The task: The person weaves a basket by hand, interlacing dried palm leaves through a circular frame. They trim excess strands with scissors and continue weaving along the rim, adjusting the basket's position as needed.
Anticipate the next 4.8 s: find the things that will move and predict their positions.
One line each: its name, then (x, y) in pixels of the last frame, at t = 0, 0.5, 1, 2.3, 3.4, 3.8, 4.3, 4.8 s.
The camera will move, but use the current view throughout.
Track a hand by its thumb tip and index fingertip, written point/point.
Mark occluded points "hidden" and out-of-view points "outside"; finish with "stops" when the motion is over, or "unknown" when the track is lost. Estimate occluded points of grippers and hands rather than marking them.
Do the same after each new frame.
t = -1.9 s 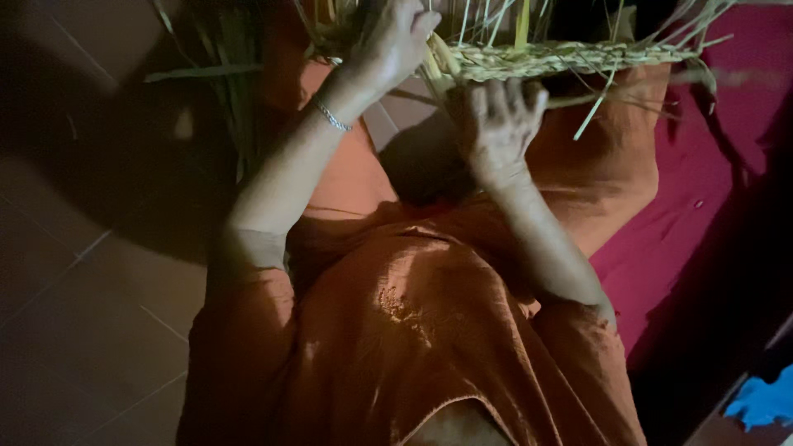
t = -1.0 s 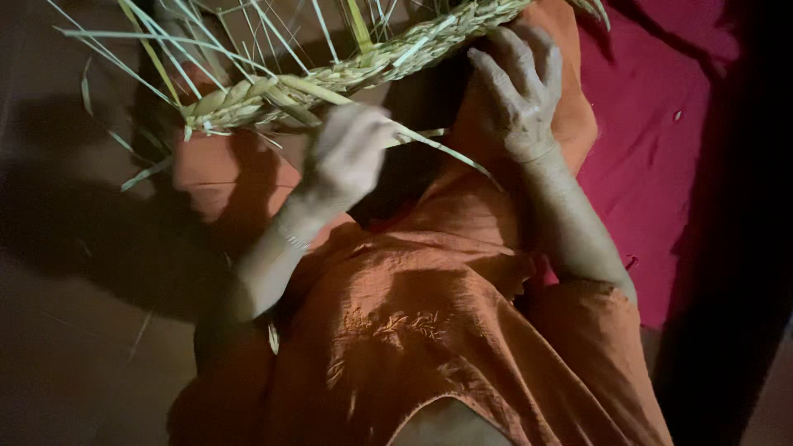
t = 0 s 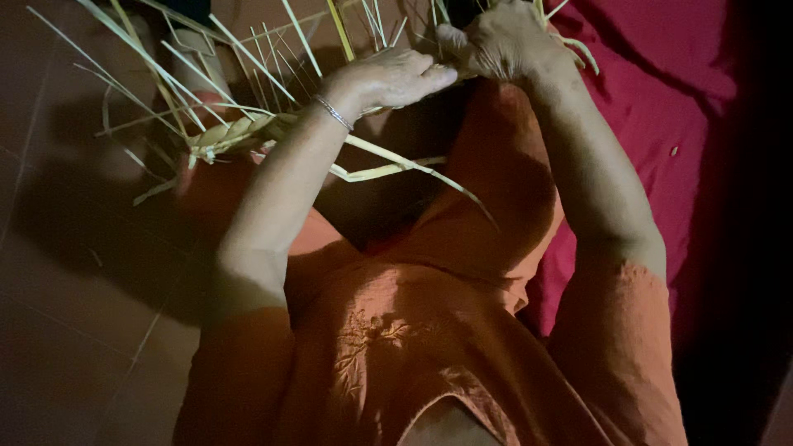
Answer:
woven palm-leaf basket with upright spokes: (365, 81) (382, 89) (385, 76) (419, 54) (405, 52) (408, 54) (408, 55) (416, 53)
left hand: (453, 78)/(418, 92) (424, 109)/(427, 51) (429, 118)/(435, 90) (347, 50)/(344, 57) (373, 105)/(373, 91) (405, 159)/(399, 145) (324, 68)/(302, 45) (328, 73)/(315, 75)
right hand: (438, 37)/(473, 52) (493, 27)/(492, 7) outside (429, 47)/(432, 56) (440, 61)/(424, 43) (439, 164)/(399, 146) (448, 187)/(439, 125) (402, 130)/(354, 103)

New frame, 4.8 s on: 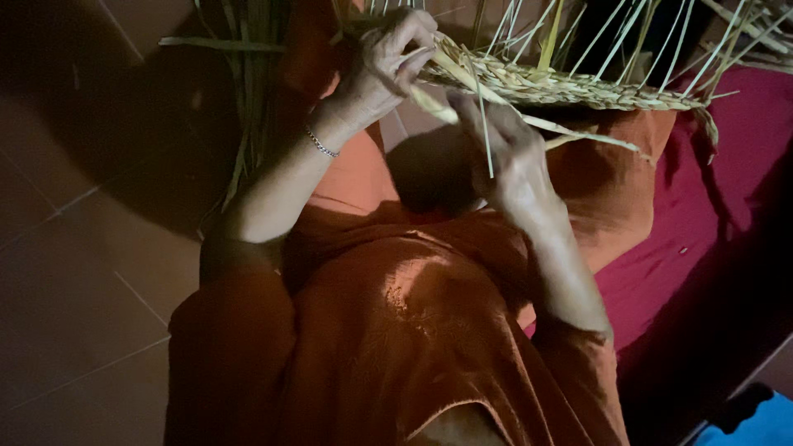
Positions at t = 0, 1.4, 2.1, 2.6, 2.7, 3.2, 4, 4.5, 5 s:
left hand: (433, 46)/(423, 43) (441, 35)/(436, 18) (442, 39)/(451, 40) (442, 27)/(447, 21) (442, 25)/outside (458, 49)/(464, 40) (453, 53)/(451, 51) (462, 32)/(458, 15) (421, 75)/(468, 40)
right hand: (486, 142)/(466, 96) (465, 60)/(469, 37) (476, 157)/(485, 130) (506, 89)/(505, 73) (499, 77)/(509, 48) (461, 85)/(464, 72) (489, 70)/(520, 70) (498, 109)/(510, 97) (557, 114)/(569, 105)

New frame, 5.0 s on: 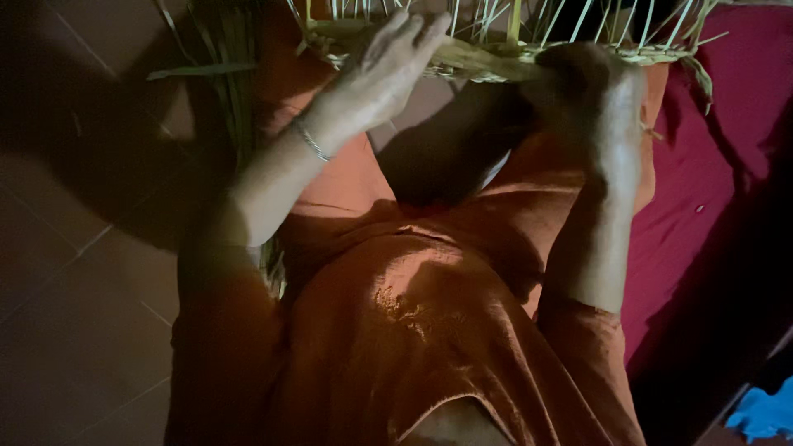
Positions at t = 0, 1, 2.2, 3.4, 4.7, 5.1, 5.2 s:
woven palm-leaf basket with upright spokes: (496, 52) (497, 54) (491, 55) (492, 56) (478, 63) (476, 73) (482, 82)
left hand: (393, 63)/(435, 17) (436, 45)/(438, 46) (440, 9)/(431, 7) (423, 68)/(447, 39) (461, 105)/(458, 98) (454, 89)/(458, 55) (466, 79)/(470, 45)
right hand: (532, 78)/(545, 66) outside/(558, 2) (508, 78)/(526, 84) (620, 212)/(594, 189) (484, 98)/(516, 81) (486, 91)/(510, 94) (501, 94)/(517, 97)

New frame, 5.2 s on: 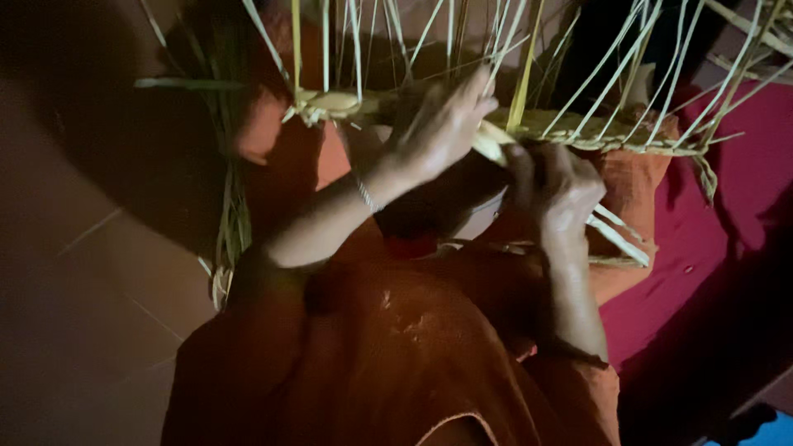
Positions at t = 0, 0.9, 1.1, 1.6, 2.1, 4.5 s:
woven palm-leaf basket with upright spokes: (496, 121) (525, 53) (521, 42) (522, 43) (489, 75) (477, 106)
left hand: (479, 110)/(488, 73) (184, 81)/(185, 84) (212, 87)/(211, 91) (236, 96)/(231, 103) (214, 201)/(212, 200) (428, 132)/(436, 111)
right hand: (514, 146)/(530, 151) (536, 87)/(537, 49) (537, 83)/(546, 47) (532, 90)/(544, 46) (489, 129)/(498, 100) outside

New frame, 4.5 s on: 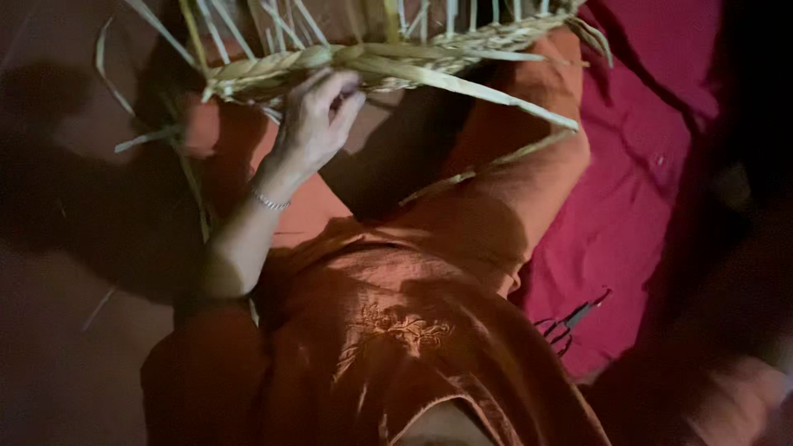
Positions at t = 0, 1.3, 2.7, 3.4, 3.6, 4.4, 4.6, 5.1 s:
woven palm-leaf basket with upright spokes: (390, 59) (408, 50) (399, 46) (402, 50) (404, 52) (396, 57) (393, 61) (385, 64)
long dried palm leaf strip: hidden (590, 83) (580, 86) (575, 95) (575, 95) (517, 79) (541, 93) (523, 67)
left hand: (358, 97)/(357, 75) (379, 61)/(377, 48) (382, 13)/outside (409, 55)/(389, 1) (377, 67)/(384, 24) (384, 63)/(392, 57) (380, 68)/(391, 57) (384, 65)/(398, 46)
right hand: outside (390, 50)/(390, 29) outside outside outside (529, 48)/(512, 58) (637, 78)/(628, 58) (479, 122)/(492, 100)

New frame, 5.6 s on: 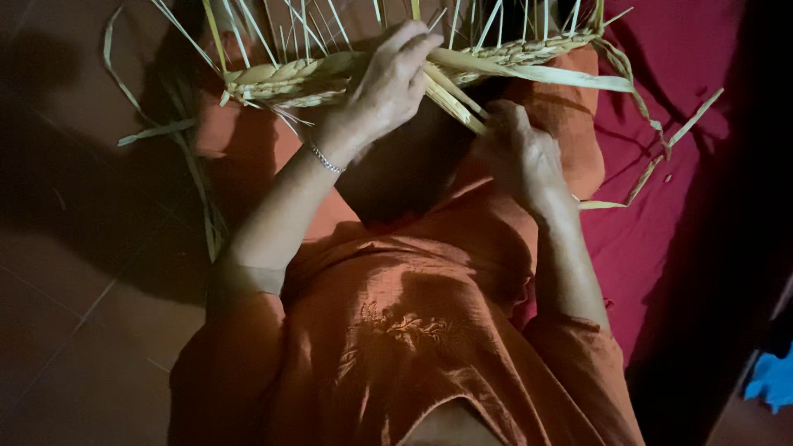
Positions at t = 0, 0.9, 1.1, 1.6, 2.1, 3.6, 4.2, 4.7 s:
long dried palm leaf strip: (558, 77) (574, 78) (573, 108) (573, 108) (573, 108) (544, 141) (645, 87) (374, 46)
left hand: (415, 65)/(439, 39) (421, 46)/(411, 34) (422, 35)/(410, 28) (448, 66)/(455, 40) (437, 63)/(441, 63) (434, 34)/(450, 27) (447, 52)/(445, 48) (443, 38)/outside
right hand: (489, 139)/(499, 105) (472, 34)/(475, 3) (459, 18)/outside (438, 95)/(425, 64) (475, 56)/(493, 36) (499, 138)/(505, 100) (515, 78)/(519, 63) (477, 43)/(472, 30)

